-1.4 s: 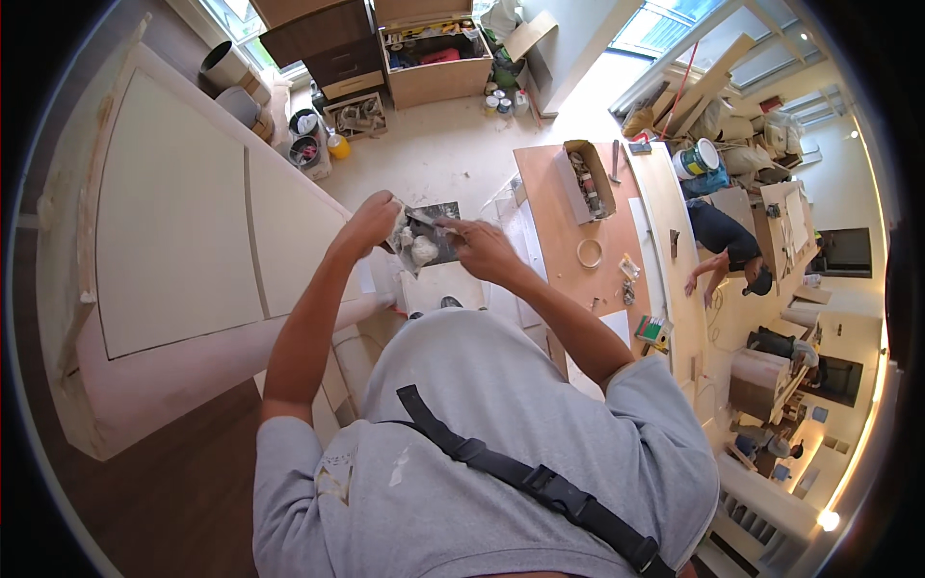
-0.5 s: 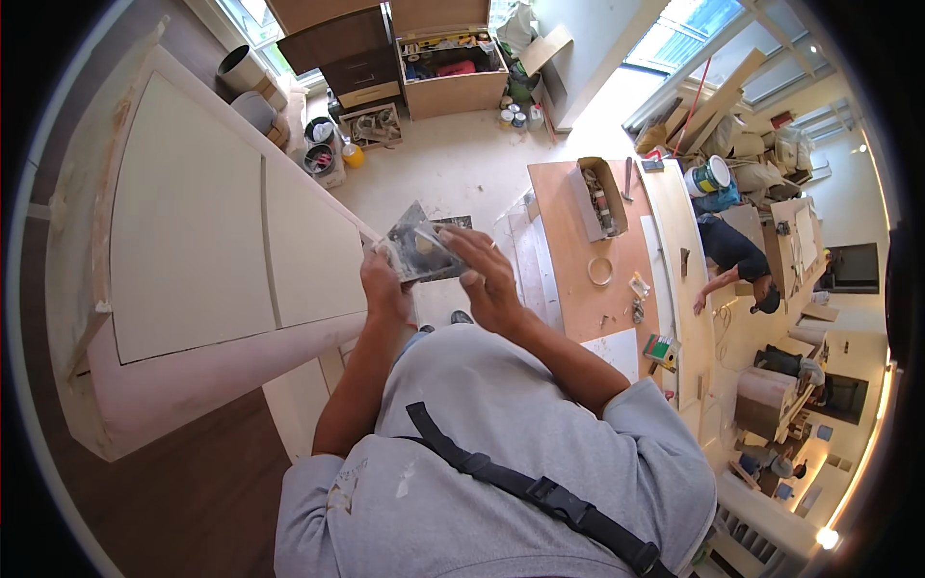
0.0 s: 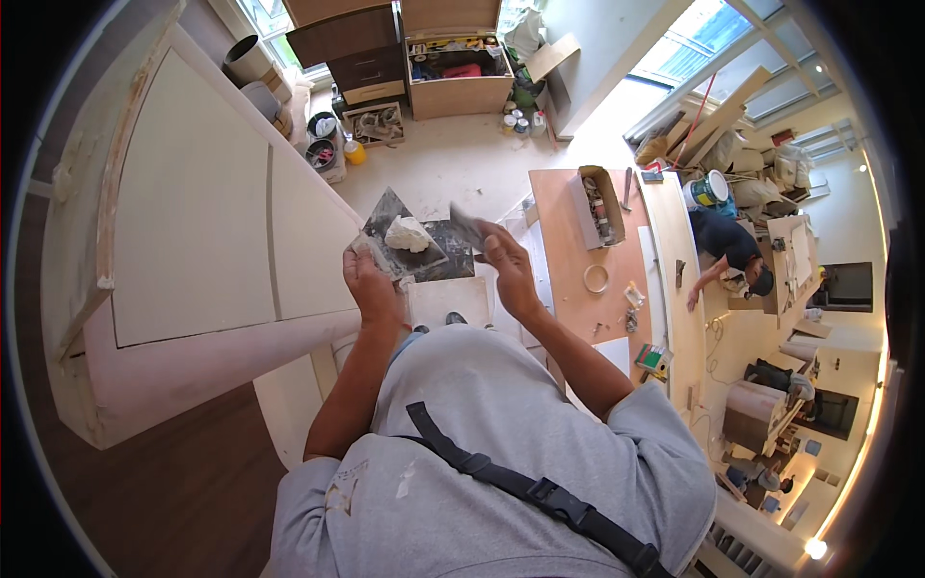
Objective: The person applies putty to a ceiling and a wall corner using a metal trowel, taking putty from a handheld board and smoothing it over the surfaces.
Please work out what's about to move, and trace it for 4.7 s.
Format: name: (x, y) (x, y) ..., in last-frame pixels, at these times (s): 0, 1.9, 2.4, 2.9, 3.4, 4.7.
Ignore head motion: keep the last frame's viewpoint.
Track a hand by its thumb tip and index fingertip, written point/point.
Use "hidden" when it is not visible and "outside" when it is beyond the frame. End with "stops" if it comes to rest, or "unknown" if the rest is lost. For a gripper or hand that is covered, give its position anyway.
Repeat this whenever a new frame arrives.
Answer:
metal scraper with a lump of putty: (400, 238) (288, 321) (77, 163) (80, 150) (89, 164) (146, 120)
wide metal putty trowel: (468, 228) (533, 175) hidden hidden hidden hidden
left hand: (363, 243)/(371, 230) (217, 285)/(238, 247) (81, 195)/(62, 146) (59, 155)/(74, 142) (58, 168)/(69, 154) (126, 174)/(92, 130)
right hand: (485, 238)/(471, 221) (591, 182)/(553, 149) unknown

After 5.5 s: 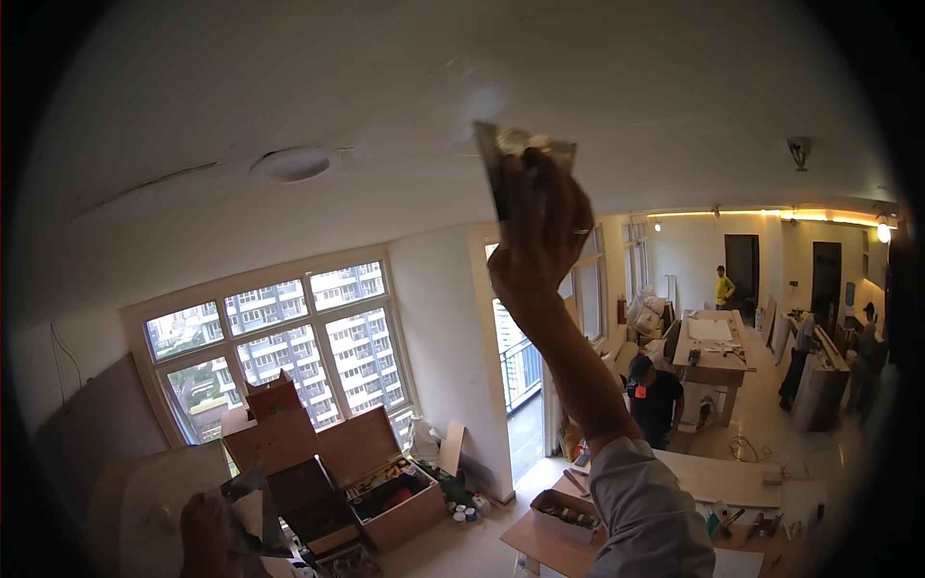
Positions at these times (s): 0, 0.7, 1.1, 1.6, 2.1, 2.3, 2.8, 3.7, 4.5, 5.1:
metal scraper with a lump of putty: (252, 512) (243, 511) (245, 513) (241, 512) (245, 512) (242, 509) (230, 507) (232, 504) (231, 501) (223, 509)
wide metal putty trowel: (520, 162) (455, 120) (424, 185) (738, 126) (542, 124) (700, 116) (526, 110) (648, 139) (767, 122) (490, 152)
left hand: (226, 526)/(210, 497) (220, 521)/(203, 491) (216, 507)/(207, 491) (226, 540)/(194, 494) (207, 498)/(221, 493) (208, 498)/(223, 497) (196, 505)/(197, 496) (199, 496)/(210, 497) (203, 497)/(216, 498) (211, 534)/(201, 503)
right hand: (501, 199)/(504, 153) (447, 137)/(425, 105) (422, 202)/(403, 181) (698, 124)/(734, 84) (554, 161)/(539, 104) (667, 135)/(700, 86) (513, 131)/(495, 93) (620, 174)/(646, 131) (724, 126)/(761, 89) (477, 161)/(467, 142)

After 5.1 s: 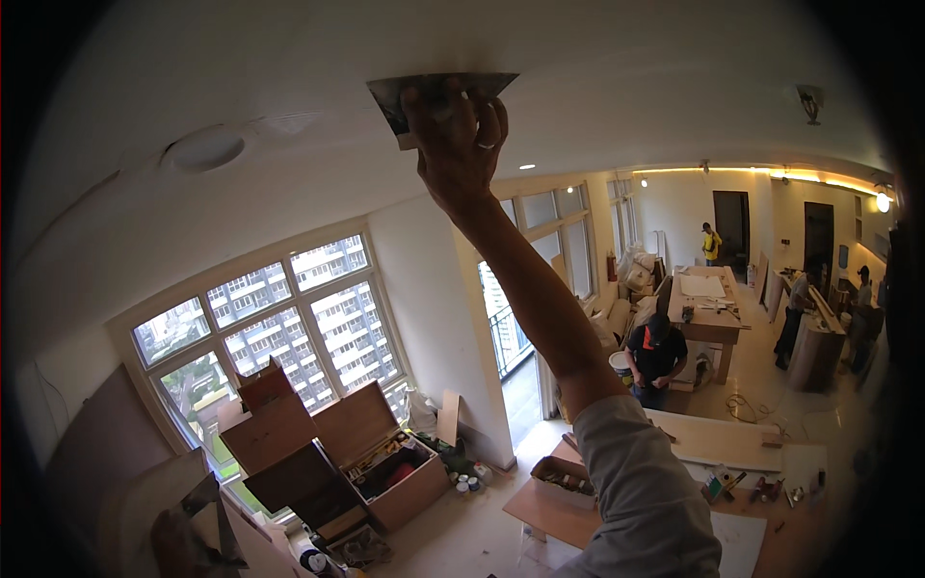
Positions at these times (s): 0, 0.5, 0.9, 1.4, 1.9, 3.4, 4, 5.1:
metal scraper with a lump of putty: (207, 525) (205, 522) (198, 506) (198, 507) (198, 520) hidden hidden (222, 517)
wide metal putty trowel: (437, 101) (430, 165) (780, 78) (706, 98) (594, 42) outside (702, 84) (718, 83)
left hand: (199, 552)/(185, 521) (193, 540)/(180, 514) (169, 512)/(183, 509) (169, 507)/(185, 505) (179, 525)/(180, 509) unknown
right hand: (424, 114)/(405, 91) (445, 178)/(428, 149) (732, 69)/(783, 51) (673, 97)/(707, 62) (564, 71)/(576, 27) unknown

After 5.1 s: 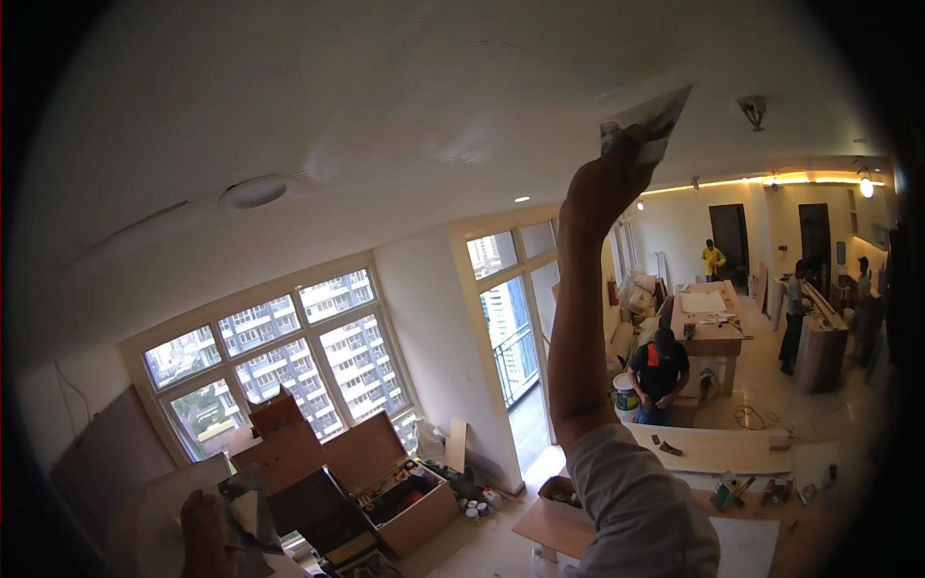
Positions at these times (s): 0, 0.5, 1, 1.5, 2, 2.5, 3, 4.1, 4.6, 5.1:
metal scraper with a lump of putty: (247, 509) (243, 511) (245, 514) (244, 515) (243, 514) (245, 515) (247, 514) (241, 521) (171, 487) (285, 521)
wide metal putty trowel: (645, 123) (496, 72) (559, 156) (470, 83) (441, 170) (448, 130) (467, 196) (386, 440) (336, 454) (360, 483)
left hand: (214, 505)/(209, 491) (209, 503)/(211, 492) (228, 530)/(202, 492) (231, 538)/(199, 493) (220, 531)/(194, 495) (233, 537)/(201, 494) (215, 514)/(209, 494) (211, 511)/(209, 494) (143, 470)/(153, 465) (250, 530)/(255, 521)
right hand: (635, 122)/(647, 113) (445, 96)/(528, 47) (538, 159)/(552, 146) (422, 113)/(486, 91) (413, 195)/(442, 151) (418, 154)/(459, 134) (453, 194)/(461, 188) (392, 470)/(389, 454) (358, 443)/(334, 438) (379, 505)/(350, 469)

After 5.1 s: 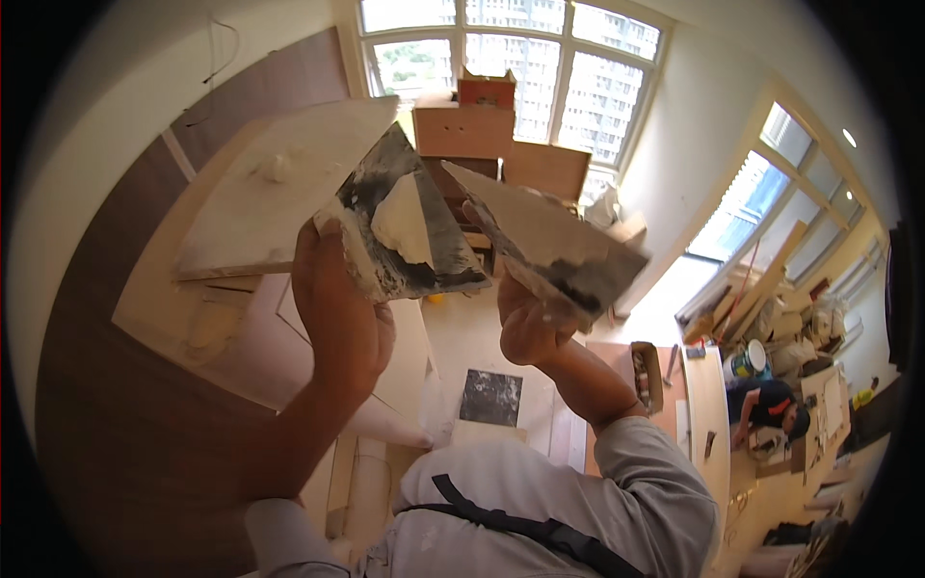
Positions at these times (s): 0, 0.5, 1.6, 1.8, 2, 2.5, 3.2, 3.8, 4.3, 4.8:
metal scraper with a lump of putty: (399, 225) (496, 296) (503, 337) (508, 359) (508, 366) (475, 350) (475, 375) (348, 409) (195, 238) (225, 227)
wide metal putty trowel: (549, 246) (527, 318) (566, 358) (566, 347) (525, 361) (499, 390) (550, 358) (544, 290) (322, 192) (319, 191)
left hand: (336, 219)/(354, 207) (484, 285)/(497, 279) (490, 323)/(496, 314) (504, 322)/(502, 311) (525, 330)/(521, 331) (482, 324)/(480, 323) (459, 357)/(474, 349) (292, 359)/(314, 337) (164, 219)/(174, 216) (183, 436)/(172, 431)
right hand: (549, 298)/(552, 214) (562, 353)/(571, 309) (592, 371)/(594, 348) (597, 356)/(591, 340) (547, 371)/(544, 362) (529, 378)/(517, 376) (571, 347)/(562, 344) (564, 286)/(552, 268) (326, 169)/(343, 151) (553, 302)/(542, 297)

